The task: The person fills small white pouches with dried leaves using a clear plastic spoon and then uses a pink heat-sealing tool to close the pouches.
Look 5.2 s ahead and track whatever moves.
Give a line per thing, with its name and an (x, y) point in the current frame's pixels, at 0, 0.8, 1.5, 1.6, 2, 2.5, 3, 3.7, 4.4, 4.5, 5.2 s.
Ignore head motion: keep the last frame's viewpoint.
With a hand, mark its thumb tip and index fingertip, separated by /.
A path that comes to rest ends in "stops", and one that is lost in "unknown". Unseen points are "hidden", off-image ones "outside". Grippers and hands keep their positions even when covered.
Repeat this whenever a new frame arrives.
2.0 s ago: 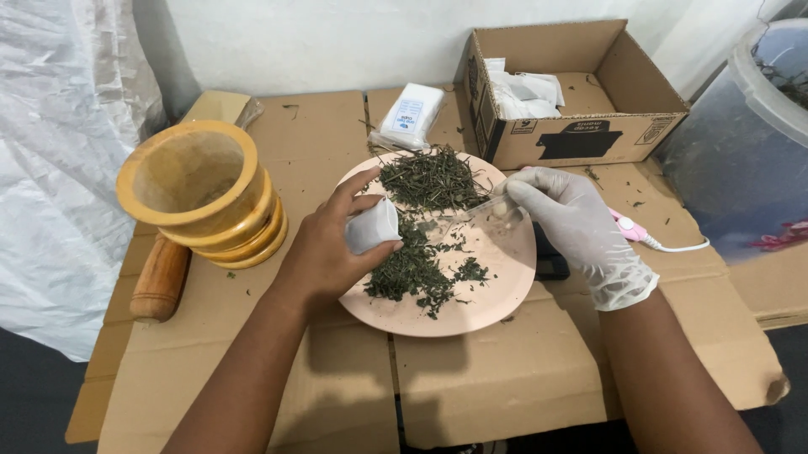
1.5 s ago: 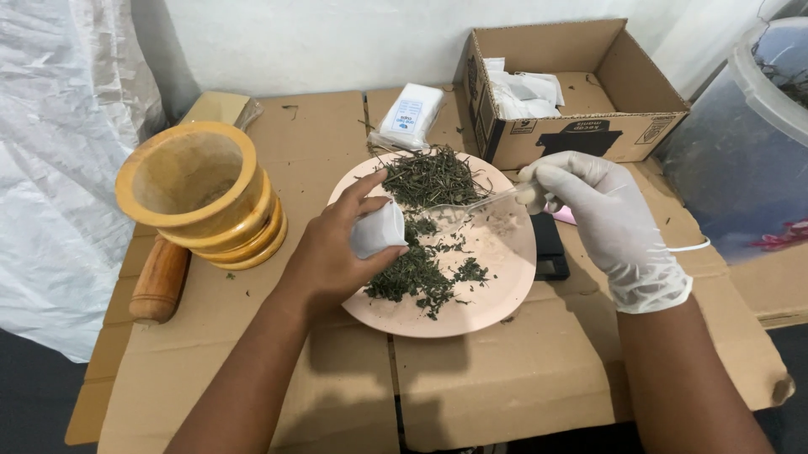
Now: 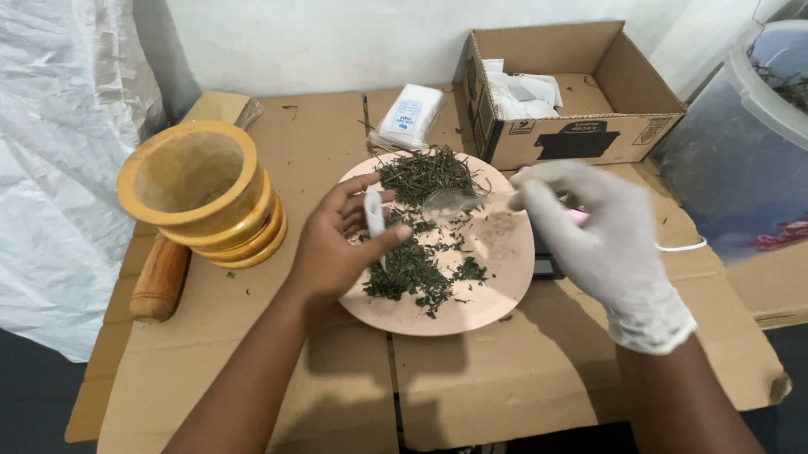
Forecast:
white pouch with dried leaves: (375, 219) (379, 210) (474, 209) (489, 210) (470, 209) (479, 215) (485, 216) (527, 216) (531, 204) (529, 199) (531, 184)
clear plastic spoon: (467, 202) (373, 239) stops
pink plate of dried leaves: (431, 243) (431, 243) (431, 243) (431, 243) (416, 242) stops
left hand: (406, 231)/(379, 176) (373, 218)/(349, 165) (462, 204)/(446, 168) (479, 204)/(466, 169) (459, 199)/(441, 165) (464, 205)/(443, 164) (467, 206)/(444, 163) (512, 207)/(491, 159) (515, 205)/(485, 153) (521, 217)/(490, 158) (528, 213)/(499, 173)
right hand: (528, 184)/(508, 198) (558, 231)/(535, 230) (490, 217)/(478, 198) (508, 211)/(498, 194) (483, 219)/(483, 209) (510, 232)/(494, 212) (518, 233)/(516, 206) (558, 253)/(552, 221) (513, 232)/(513, 220) (511, 227)/(508, 216) (518, 204)/(519, 195)

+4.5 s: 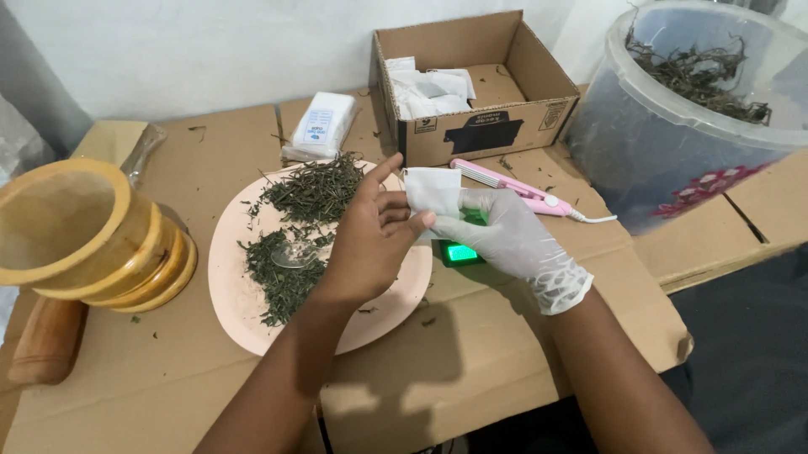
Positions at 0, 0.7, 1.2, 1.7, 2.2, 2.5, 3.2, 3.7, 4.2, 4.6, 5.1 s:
white pouch with dried leaves: (433, 199) (431, 184) (434, 188) (457, 194) (455, 206) (470, 200) (452, 208) stops
left hand: (429, 217)/(396, 161) (434, 213)/(407, 175) (429, 204)/(423, 209) (432, 223)/(449, 209) (425, 252)/(451, 242) (420, 242)/(446, 212) (444, 252)/(447, 231) (426, 242)/(441, 205) stops
right hand: (416, 230)/(416, 219) (418, 206)/(422, 196) (430, 204)/(432, 186) (469, 200)/(471, 191) (461, 216)/(456, 205) (476, 200)/(473, 180) (469, 213)/(466, 205) (479, 193)/(478, 182) (475, 194)/(472, 179) stops

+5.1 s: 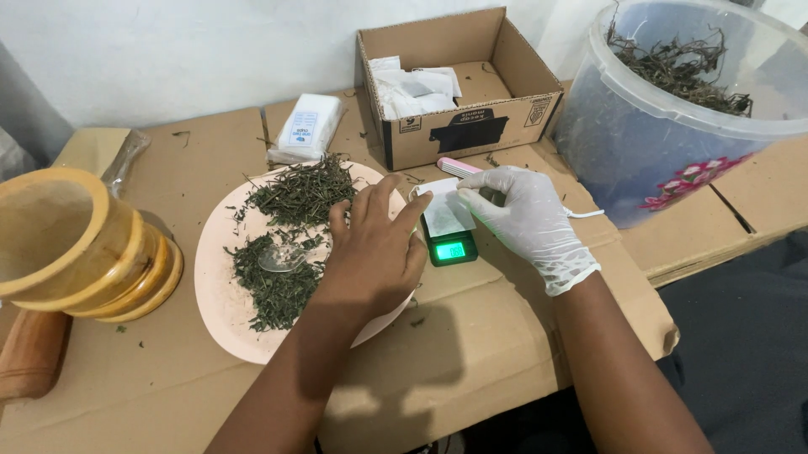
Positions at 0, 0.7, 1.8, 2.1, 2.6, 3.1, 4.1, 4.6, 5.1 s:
white pouch with dried leaves: (446, 206) (446, 206) (410, 180) (426, 170) (437, 162) (429, 172) (438, 189) (432, 199) (416, 192)
pink heat sealer: (461, 169) (461, 169) (461, 169) (461, 169) (490, 192) (491, 169) (479, 174) (468, 181) (463, 180)
left hand: (411, 242)/(426, 199) (412, 242)/(428, 200) (414, 208)/(373, 167) (428, 188)/(418, 190) (425, 186)/(410, 149) (411, 187)/(416, 139) (417, 195)/(432, 141) (440, 186)/(431, 155) (442, 179)/(431, 156)
right hand: (462, 192)/(458, 179) (460, 193)/(456, 181) (427, 188)/(428, 170) (439, 178)/(441, 162) (480, 210)/(488, 164) (468, 201)/(487, 138) (453, 193)/(469, 154) (446, 197)/(460, 169) (444, 198)/(457, 170)

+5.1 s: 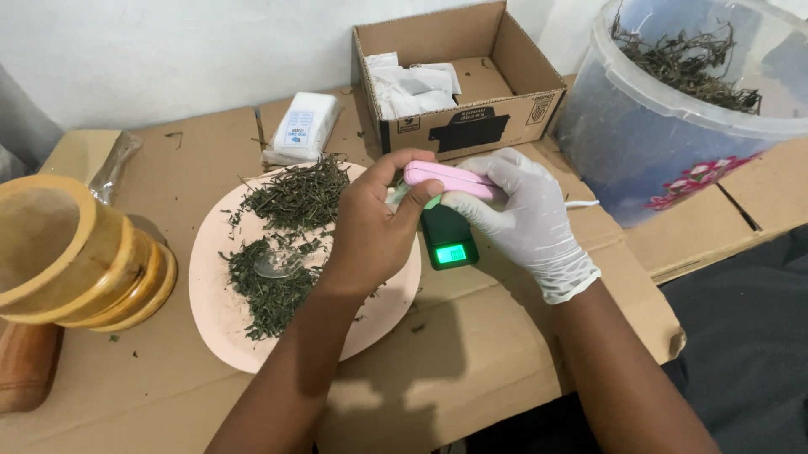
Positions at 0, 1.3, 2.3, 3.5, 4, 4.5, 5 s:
white pouch with dried leaves: (414, 195) (411, 200) (428, 204) (412, 178) (416, 161) (415, 68) (404, 93)
pink heat sealer: (462, 182) (455, 190) (459, 186) (495, 190) stops
left hand: (440, 182)/(429, 157) (437, 195)/(429, 168) (423, 192)/(423, 158) (399, 167)/(372, 175) (406, 174)/(403, 154) (412, 89)/(414, 73) (389, 91)/(402, 77)
right hand: (443, 201)/(456, 171) (438, 202)/(447, 179) (438, 192)/(448, 169) (440, 200)/(430, 142) (436, 184)/(427, 154) (433, 91)/(416, 83) (428, 94)/(410, 81)

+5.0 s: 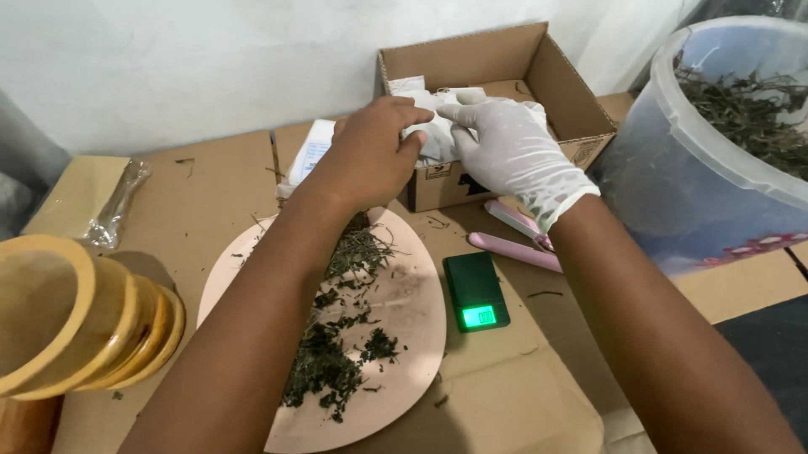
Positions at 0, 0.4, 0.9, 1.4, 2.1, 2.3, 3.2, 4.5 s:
plastic pack of empty pouches: (311, 154) (311, 154) (311, 156) (298, 154) (259, 226) (269, 227) stops
left hand: (418, 132)/(432, 114) (347, 148)/(351, 114) (262, 204)/(259, 164) (259, 216)/(253, 175) (219, 197)/(276, 188) (238, 202)/(279, 193) (256, 206)/(268, 189) (242, 203)/(270, 192)
right hand: (459, 130)/(439, 113) (373, 143)/(359, 114) (313, 181)/(321, 168) (319, 154)/(318, 150) (321, 249)/(314, 222) (335, 245)/(331, 233) (333, 253)/(332, 232) (343, 248)/(335, 243)

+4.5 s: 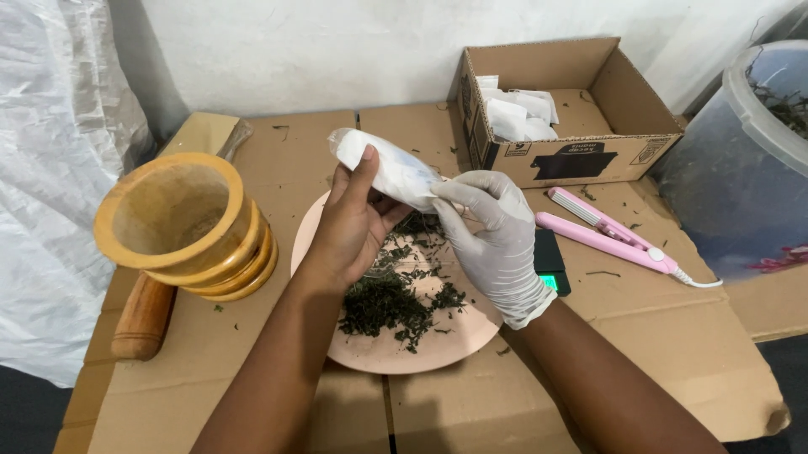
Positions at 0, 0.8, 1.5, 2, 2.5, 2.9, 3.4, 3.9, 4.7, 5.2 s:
plastic pack of empty pouches: (388, 169) (387, 171) (384, 174) (392, 155) (418, 114) (408, 138) stops
empty white pouch: hidden (452, 189) (441, 169) (394, 192) (393, 174) (398, 180) (366, 170) (394, 172) (371, 239) (362, 235)
left hand: (366, 144)/(372, 148) (355, 144)/(379, 161) (344, 146)/(392, 151) (350, 142)/(385, 151) (377, 189)/(364, 148) (386, 187)/(379, 146) (379, 165)/(372, 148) (392, 171)/(386, 165) (370, 243)/(376, 238) (365, 240)/(370, 237)
right hand: (437, 196)/(435, 188) (467, 194)/(471, 188) (451, 184)/(448, 160) (428, 192)/(429, 151) (411, 159)/(403, 130) (424, 185)/(416, 157) (413, 163)/(429, 173) (431, 180)/(413, 151) (403, 234)/(395, 221) (391, 249)/(376, 242)

